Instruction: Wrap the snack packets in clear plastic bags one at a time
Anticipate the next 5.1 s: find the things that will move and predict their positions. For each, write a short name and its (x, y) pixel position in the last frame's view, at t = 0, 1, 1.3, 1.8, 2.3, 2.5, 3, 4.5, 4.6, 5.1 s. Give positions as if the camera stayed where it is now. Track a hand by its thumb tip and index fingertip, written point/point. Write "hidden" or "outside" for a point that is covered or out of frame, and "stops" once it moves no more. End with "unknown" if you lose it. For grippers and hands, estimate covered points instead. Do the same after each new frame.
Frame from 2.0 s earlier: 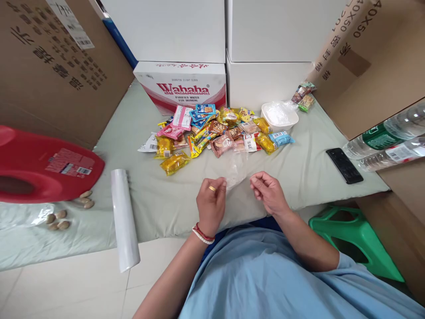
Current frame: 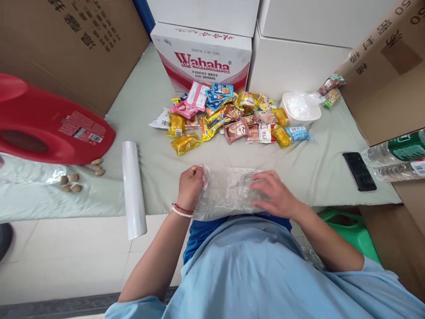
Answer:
clear plastic bag: (229, 191) (243, 184) (249, 180) (239, 176) (242, 179) stops
orange and dark brown snack packet: (232, 113) (232, 113) (232, 113) (232, 113) (232, 113) (232, 113) (232, 113) (232, 113) (232, 113) (242, 109)
brown and white cookie packet: (236, 130) (236, 130) (236, 130) (236, 130) (236, 130) (236, 130) (263, 133) (267, 141) stops
left hand: (204, 164)/(203, 176) (201, 174)/(203, 171) (232, 178)/(228, 165) (226, 177)/(220, 161) stops
right hand: (254, 200)/(250, 188) (238, 151)/(238, 152) (246, 130)/(242, 130) (259, 138)/(255, 135) (257, 119)/(256, 122) (250, 121)/(252, 113) (261, 136)/(264, 133) (250, 119)/(240, 117) (249, 119)/(240, 117) (245, 115)/(241, 103)

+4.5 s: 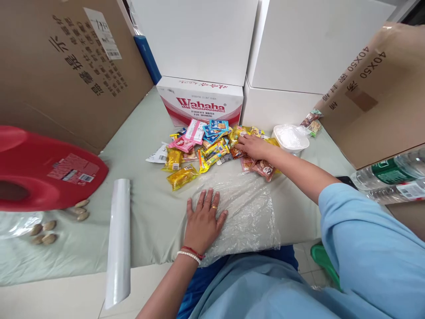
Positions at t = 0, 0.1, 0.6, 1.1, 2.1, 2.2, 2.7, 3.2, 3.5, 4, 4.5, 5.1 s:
orange and dark brown snack packet: (236, 150) (236, 150) (239, 146) (231, 208) (243, 203) (234, 207) (235, 208) (232, 206) (230, 207) (234, 204) (239, 207) (239, 207)
left hand: (224, 211)/(220, 193) (224, 211)/(220, 194) (224, 211)/(219, 194) (220, 209)/(220, 193) (223, 209)/(220, 193) (222, 208)/(220, 193) (212, 214)/(211, 196) (213, 214)/(212, 196) unknown
right hand: (245, 150)/(236, 148) (245, 150)/(236, 148) (241, 146)/(236, 136) (233, 207)/(231, 203) (245, 209)/(239, 190) (237, 213)/(231, 195) (239, 214)/(232, 194) (233, 213)/(227, 194) (236, 212)/(227, 197) (233, 213)/(229, 195) (260, 225)/(254, 211) (277, 218)/(275, 221)

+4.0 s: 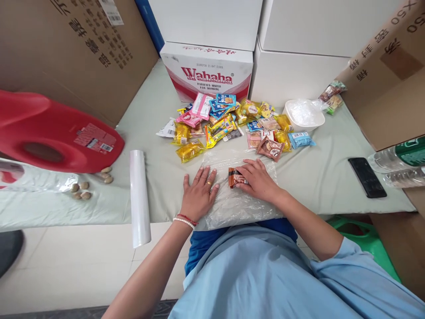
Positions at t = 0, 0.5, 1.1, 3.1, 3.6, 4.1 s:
clear plastic bag: (236, 197) (236, 197) (243, 184) (231, 181) (247, 175) (250, 174)
orange and dark brown snack packet: (238, 177) (243, 179) (243, 179) (237, 180) (247, 178) (248, 175)
left hand: (217, 185)/(217, 170) (207, 210)/(220, 200) (208, 200)/(211, 198) (202, 167)/(204, 167) (245, 176)/(251, 178) (248, 182)/(251, 176)
right hand: (238, 186)/(235, 170) (263, 196)/(257, 183) (280, 191)/(278, 194) (239, 197)/(231, 185) (251, 193)/(240, 188) (262, 176)/(262, 173)

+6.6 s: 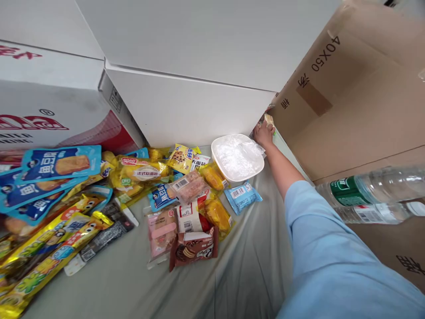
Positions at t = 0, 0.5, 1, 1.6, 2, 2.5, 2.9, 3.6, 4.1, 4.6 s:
clear plastic bag: hidden hidden (272, 131) outside outside outside outside hidden outside outside
right hand: (256, 124)/(262, 121) (285, 111)/(273, 119) (275, 138)/(271, 138) unknown

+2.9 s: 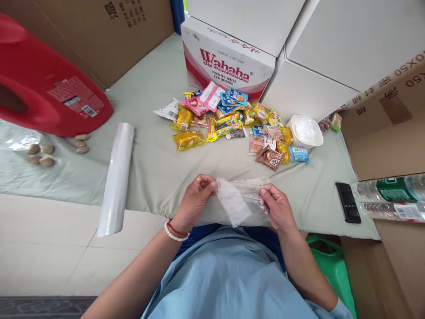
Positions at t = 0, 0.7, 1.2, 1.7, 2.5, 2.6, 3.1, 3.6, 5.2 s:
clear plastic bag: (240, 199) (269, 206) (248, 192) (230, 184) (223, 187) (222, 187) (222, 184) (231, 182) (259, 190)
left hand: (219, 182)/(212, 184) (244, 212)/(243, 186) (211, 193)/(206, 193) (190, 178)/(175, 171) (245, 205)/(249, 207) (243, 206)/(248, 208) (240, 204)/(242, 202) (234, 187)/(232, 190) (273, 218)/(259, 202)
right hand: (261, 189)/(261, 196) (308, 194)/(303, 200) (285, 183)/(282, 183) (271, 176)/(266, 178) (272, 192)/(270, 189) (272, 188)/(270, 188) (268, 190)/(267, 190) (273, 191)/(271, 193) (242, 169)/(239, 171)

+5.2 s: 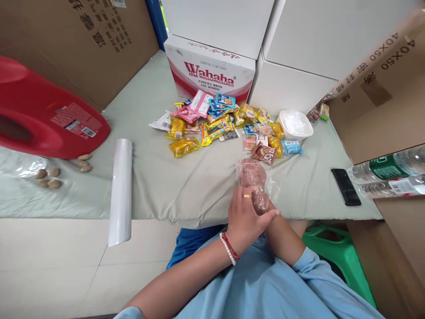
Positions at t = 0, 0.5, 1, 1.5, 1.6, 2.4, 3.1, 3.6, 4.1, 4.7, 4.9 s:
clear plastic bag: (256, 184) (226, 183) (223, 177) (219, 175) (224, 179) (232, 185) (221, 179) stops
blue snack packets: (222, 105) (222, 105) (222, 105) (222, 105) (222, 105) (222, 105) (222, 105) (222, 105) (222, 105) (212, 98) (240, 110)
left hand: (272, 209)/(256, 195) (197, 177)/(194, 183) (195, 176)/(194, 181) (193, 173)/(192, 179) (193, 172)/(192, 178) (208, 177)/(212, 175) (202, 177)/(199, 162) (203, 178)/(200, 163) unknown
right hand: (238, 168)/(235, 170) (250, 157)/(248, 156) (247, 156)/(247, 156) (223, 187)/(221, 188) (210, 210)/(207, 212) (192, 228)/(185, 224) (263, 157)/(256, 153) (252, 131)/(250, 129) (236, 114)/(232, 108) (218, 101)/(216, 95) (243, 115)/(242, 112)

